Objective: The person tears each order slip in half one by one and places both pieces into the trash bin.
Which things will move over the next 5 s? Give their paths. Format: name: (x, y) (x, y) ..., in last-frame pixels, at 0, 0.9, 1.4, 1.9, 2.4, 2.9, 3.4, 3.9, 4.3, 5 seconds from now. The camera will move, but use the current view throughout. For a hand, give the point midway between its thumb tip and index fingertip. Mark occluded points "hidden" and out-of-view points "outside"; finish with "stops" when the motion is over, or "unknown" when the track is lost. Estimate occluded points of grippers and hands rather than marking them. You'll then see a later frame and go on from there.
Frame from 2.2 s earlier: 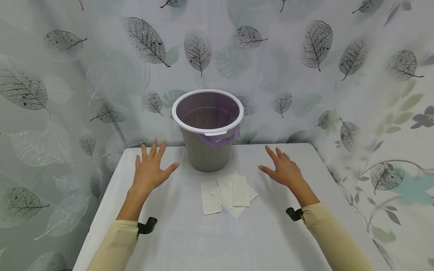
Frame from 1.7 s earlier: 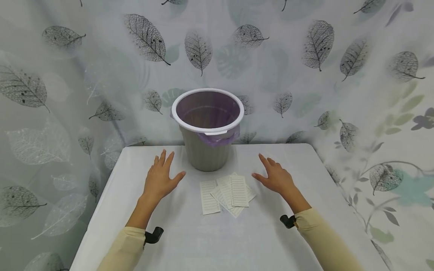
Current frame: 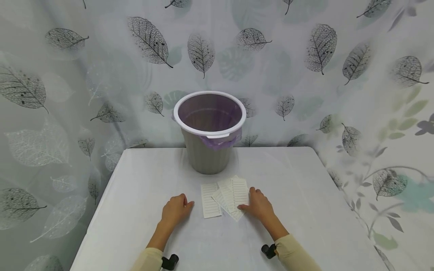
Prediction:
white lined order slip: (241, 193) (244, 194) (238, 190) (227, 193) (219, 192) (220, 192) (219, 190) (220, 199) stops
left hand: (191, 205) (190, 207) (194, 206) (202, 191) (209, 182) (211, 188) (212, 186) (221, 191) (223, 196) (225, 196)
right hand: (247, 202) (251, 201) (250, 196) (239, 198) (235, 197) (232, 189) (228, 185) (226, 192) stops

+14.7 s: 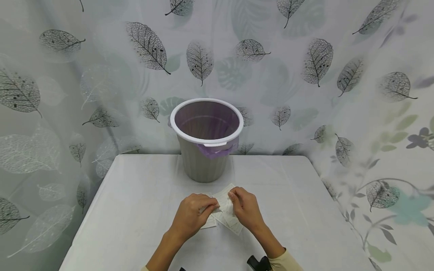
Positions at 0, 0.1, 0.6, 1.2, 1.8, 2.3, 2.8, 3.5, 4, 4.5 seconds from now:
white lined order slip: (224, 212) (223, 212) (223, 211) (223, 211) (225, 208) (229, 200) (230, 190) (230, 175) (227, 163) (222, 147)
torn half of an order slip: hidden hidden hidden hidden hidden (209, 209) (206, 197) (202, 176) (201, 163) (201, 145)
left hand: (220, 207) (220, 207) (219, 206) (217, 207) (216, 205) (215, 200) (209, 188) (205, 166) (204, 151) (203, 132)
right hand: (231, 196) (231, 196) (231, 195) (232, 194) (232, 192) (232, 187) (232, 179) (233, 163) (229, 150) (224, 133)

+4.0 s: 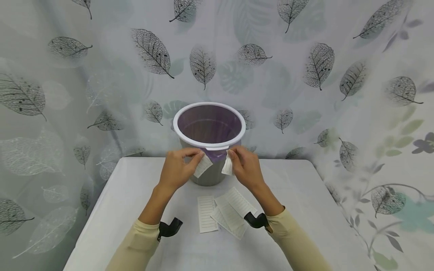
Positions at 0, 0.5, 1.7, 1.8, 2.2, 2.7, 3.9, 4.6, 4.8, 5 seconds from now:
white lined order slip: (228, 166) (223, 150) (215, 128) (215, 128) (215, 130) hidden hidden hidden hidden hidden
torn half of an order slip: (202, 166) (203, 147) (202, 129) (202, 130) (202, 132) hidden hidden hidden hidden hidden
left hand: (205, 153) (204, 135) (206, 118) (205, 119) (205, 122) (201, 123) (181, 141) (187, 163) (188, 168) (191, 172)
right hand: (230, 153) (226, 136) (216, 116) (215, 117) (216, 120) (216, 121) (242, 140) (238, 161) (236, 166) (237, 171)

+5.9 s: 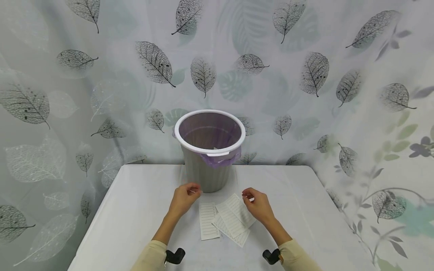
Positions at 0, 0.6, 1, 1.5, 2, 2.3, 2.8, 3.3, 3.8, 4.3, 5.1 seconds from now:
white lined order slip: (239, 211) (239, 211) (239, 211) (235, 213) (232, 213) (231, 212) (228, 210) (227, 201) (225, 195) (221, 193) (217, 194)
left hand: (202, 191) (202, 200) (206, 205) (214, 208) (216, 209) (217, 209) (220, 207) (218, 198) (217, 192) (215, 186) (216, 185)
right hand: (245, 196) (250, 206) (250, 211) (247, 214) (244, 211) (242, 210) (238, 206) (235, 196) (233, 190) (230, 188) (225, 188)

